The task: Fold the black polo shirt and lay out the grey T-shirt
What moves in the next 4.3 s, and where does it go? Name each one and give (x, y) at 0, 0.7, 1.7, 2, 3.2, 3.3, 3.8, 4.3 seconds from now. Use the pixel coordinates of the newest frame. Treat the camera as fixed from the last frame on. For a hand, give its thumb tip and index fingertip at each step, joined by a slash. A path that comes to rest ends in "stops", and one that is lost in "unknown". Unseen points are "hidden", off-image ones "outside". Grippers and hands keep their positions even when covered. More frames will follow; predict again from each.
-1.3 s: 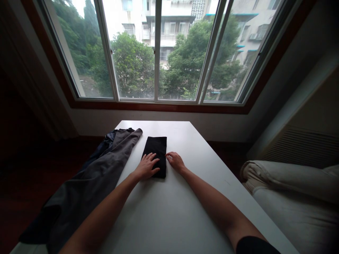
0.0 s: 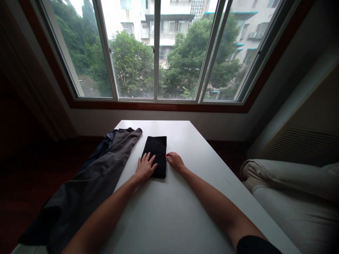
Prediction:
left hand: (157, 164)/(155, 156) (157, 165)/(153, 155) (162, 171)/(162, 161) (162, 171)/(165, 164) (149, 159)/(146, 153) (146, 157)/(144, 153) (143, 155)/(142, 153) (156, 166)/(155, 158)
right hand: (167, 157)/(165, 157) (167, 157)/(165, 157) (167, 157)/(165, 157) (167, 157)/(165, 157) (165, 158)/(163, 157) (162, 160)/(159, 159) (152, 176)/(147, 165) (158, 161)/(158, 163)

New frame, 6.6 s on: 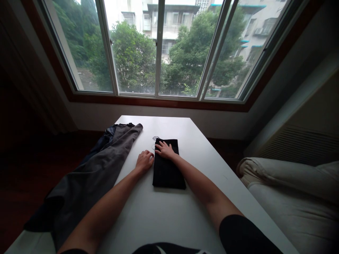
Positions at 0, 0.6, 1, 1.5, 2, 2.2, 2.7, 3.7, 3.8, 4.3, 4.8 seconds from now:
folded black polo shirt: (168, 162) (169, 160) (173, 149) (190, 139) (198, 141) stops
grey printed T-shirt: (97, 173) (97, 173) (97, 173) (97, 173) (97, 173) (97, 173) (97, 173) (97, 173) (103, 167) (121, 174) (132, 173)
left hand: (154, 158)/(154, 157) (145, 152)/(147, 152) (146, 152)/(147, 152) (147, 153)/(148, 153) (148, 154)/(149, 154) (148, 155)/(149, 154) (148, 155)/(149, 154) (118, 144)/(114, 143) (118, 146)/(114, 146) (161, 170)/(162, 169) (160, 161)/(158, 163)
right hand: (155, 151)/(155, 145) (151, 181)/(150, 165) (163, 163)/(164, 151) (187, 144)/(191, 140) (197, 144)/(204, 144) (199, 150)/(200, 146) (197, 146)/(199, 144) (189, 147)/(189, 146) (187, 147)/(186, 146) (174, 150)/(172, 149) (165, 157)/(162, 153)

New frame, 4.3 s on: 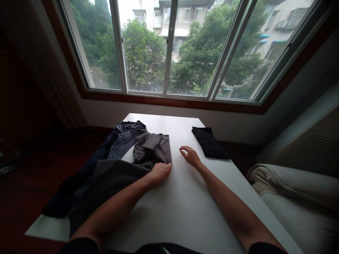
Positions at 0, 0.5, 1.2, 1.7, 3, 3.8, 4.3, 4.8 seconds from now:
grey printed T-shirt: (130, 171) (141, 171) (143, 170) (144, 171) (149, 168) (146, 171) (152, 164) (158, 166)
left hand: (168, 170)/(169, 170) (168, 161)/(165, 163) (168, 163)/(170, 164) (177, 176)/(181, 177) (123, 128)/(126, 129) (139, 147)/(137, 145) (118, 133)/(116, 130) (129, 139)/(128, 135)
right hand: (181, 151)/(179, 150) (173, 157)/(170, 153) (172, 156)/(170, 151) (176, 152)/(173, 149) (164, 162)/(163, 151) (161, 148)/(162, 150) unknown

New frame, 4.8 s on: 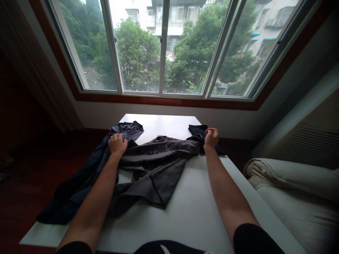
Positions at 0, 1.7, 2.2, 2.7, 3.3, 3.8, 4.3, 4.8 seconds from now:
grey printed T-shirt: (154, 167) hidden hidden (167, 172) (164, 174) (164, 174) (164, 174) (162, 167)

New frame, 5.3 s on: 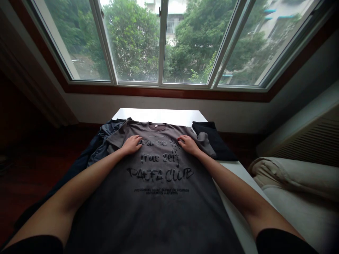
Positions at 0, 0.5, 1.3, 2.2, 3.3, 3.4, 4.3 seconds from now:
left hand: (142, 145)/(142, 138) (140, 142)/(136, 135) (150, 139)/(147, 133) (151, 133)/(148, 129) outside outside (222, 239)/(227, 234)
right hand: (179, 141)/(177, 138) (176, 140)/(180, 135) (169, 136)/(172, 131) (170, 132)/(172, 128) (212, 133)/(214, 136) (215, 132)/(216, 134) (214, 135)/(212, 133)

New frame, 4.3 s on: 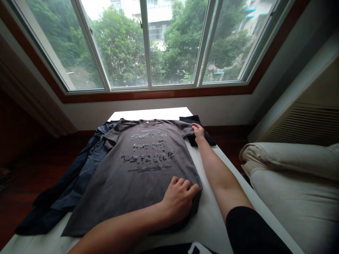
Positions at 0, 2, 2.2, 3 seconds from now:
left hand: (191, 196)/(194, 192) (206, 224)/(208, 199) (205, 222)/(207, 199) unknown
right hand: (192, 125)/(192, 123) (204, 123)/(204, 123) unknown

